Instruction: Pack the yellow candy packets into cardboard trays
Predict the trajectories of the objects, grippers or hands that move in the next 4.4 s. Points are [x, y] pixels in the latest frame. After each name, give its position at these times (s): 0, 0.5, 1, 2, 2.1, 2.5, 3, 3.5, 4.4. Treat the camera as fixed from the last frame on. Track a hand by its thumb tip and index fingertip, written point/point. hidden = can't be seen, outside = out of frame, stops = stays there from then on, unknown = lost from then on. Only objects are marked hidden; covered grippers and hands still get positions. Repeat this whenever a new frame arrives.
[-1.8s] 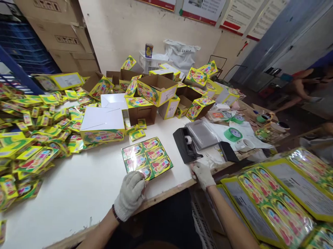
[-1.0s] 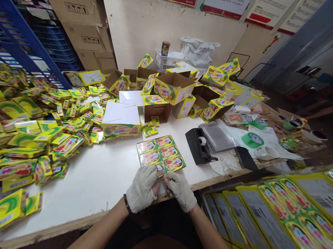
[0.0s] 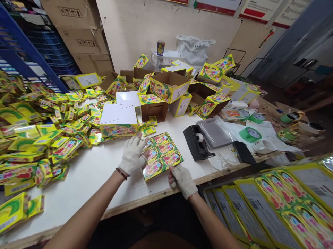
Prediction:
left hand: [149, 152]/[150, 146] [156, 188]/[159, 180] [150, 185]/[155, 184] [151, 182]/[155, 184] [152, 183]/[155, 185] [152, 183]/[162, 176] [159, 177]/[159, 177] [141, 171]/[146, 164] [155, 168]/[158, 167]
right hand: [170, 162]/[171, 171] [176, 161]/[174, 152] [212, 156]/[208, 151] [200, 162]/[203, 167] [192, 167]/[195, 173] [162, 177]/[165, 185] [172, 164]/[172, 171] [166, 169]/[161, 159] unknown

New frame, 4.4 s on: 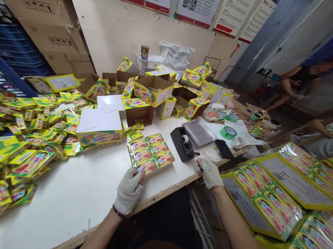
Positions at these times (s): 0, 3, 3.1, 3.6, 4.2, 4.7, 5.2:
open yellow cardboard tray: [100, 127] [100, 127] [100, 127] [110, 131] [151, 169] [143, 176] [129, 165]

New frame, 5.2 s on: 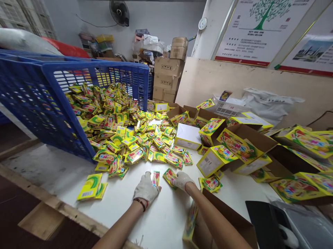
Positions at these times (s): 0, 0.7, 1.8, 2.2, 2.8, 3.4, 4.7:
open yellow cardboard tray: [221, 225] [221, 225] [221, 225] [221, 225] [221, 225] [221, 225] [219, 241]
bunch of yellow candy packets: [170, 178] [169, 160] hidden [177, 162] [156, 184] [167, 176] outside
left hand: [158, 187]/[151, 176] [157, 173]/[161, 169] [171, 161]/[172, 163] [172, 162]/[173, 163] [151, 172]/[154, 172] [158, 173]/[160, 175] [189, 235]/[185, 217]
right hand: [169, 178]/[173, 178] [171, 167]/[174, 163] unknown

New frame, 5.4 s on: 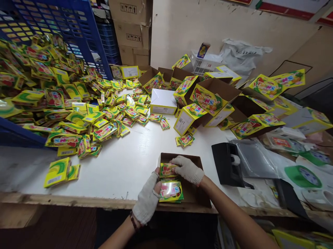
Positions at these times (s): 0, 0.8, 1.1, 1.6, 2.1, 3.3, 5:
open yellow cardboard tray: [182, 179] [182, 180] [179, 180] [176, 183] stops
bunch of yellow candy packets: [170, 185] [172, 181] [170, 183] [149, 187] stops
pair of yellow-green candy packets: [61, 173] [61, 173] [61, 173] [61, 173] [70, 175] [159, 168] hidden
left hand: [160, 181]/[157, 167] [158, 176]/[157, 164] [158, 175]/[155, 164] [143, 174]/[140, 161] [81, 177]/[82, 172] [155, 179]/[146, 164] [118, 145]/[113, 134]
right hand: [172, 168]/[168, 164] [182, 172]/[179, 168] [172, 180]/[170, 177] [169, 195]/[165, 181] [141, 182]/[142, 170] unknown

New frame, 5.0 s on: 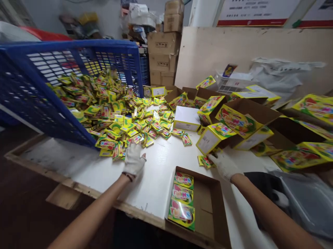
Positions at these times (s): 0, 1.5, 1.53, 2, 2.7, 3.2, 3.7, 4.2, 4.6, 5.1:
open yellow cardboard tray: [198, 206] [198, 206] [198, 206] [199, 200] [196, 200] [195, 200] [195, 200] [193, 200] [192, 198] [191, 201]
small stack of yellow candy packets: [207, 161] [198, 217] [202, 218] [212, 222] [212, 222] [212, 222] [212, 222] [212, 222] hidden hidden
handful of yellow candy packets: [133, 144] [190, 191] [191, 191] [206, 195] [207, 203] [207, 200] hidden hidden hidden hidden
yellow candy packet: hidden [212, 164] [212, 164] [212, 164] [212, 164] [218, 165] [204, 187] [214, 188] [212, 187] [214, 190]
left hand: [144, 153]/[141, 143] [194, 202]/[186, 178] [194, 201]/[186, 177] [200, 215]/[199, 205] [212, 218]/[203, 207] [209, 215]/[201, 202] [203, 214]/[195, 200] [211, 204]/[212, 187] [213, 214]/[212, 191] [215, 217]/[210, 191]
right hand: [216, 163]/[207, 158] [204, 219]/[198, 209] [204, 216]/[200, 209] [216, 194]/[210, 189] [206, 176]/[204, 176] [221, 167]/[218, 165] [204, 180]/[202, 180] [212, 176]/[209, 176] [213, 179]/[209, 179] [213, 179]/[208, 179]

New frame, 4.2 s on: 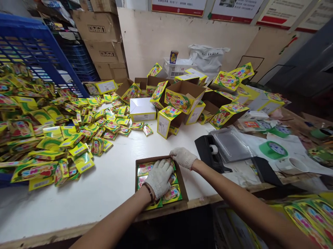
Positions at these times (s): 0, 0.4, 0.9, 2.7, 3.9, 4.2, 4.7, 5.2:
yellow candy packet: hidden hidden hidden [80, 164] [50, 200] [77, 190] [157, 156] [162, 167]
left hand: [173, 179]/[173, 165] [177, 185]/[175, 168] [178, 187]/[173, 168] [98, 166]/[90, 163] [64, 203]/[48, 204] [80, 199]/[69, 191] [153, 177]/[156, 175] [157, 195]/[154, 189]
right hand: [172, 155]/[170, 157] [173, 158]/[171, 159] [172, 158]/[170, 159] [164, 190]/[163, 191] unknown

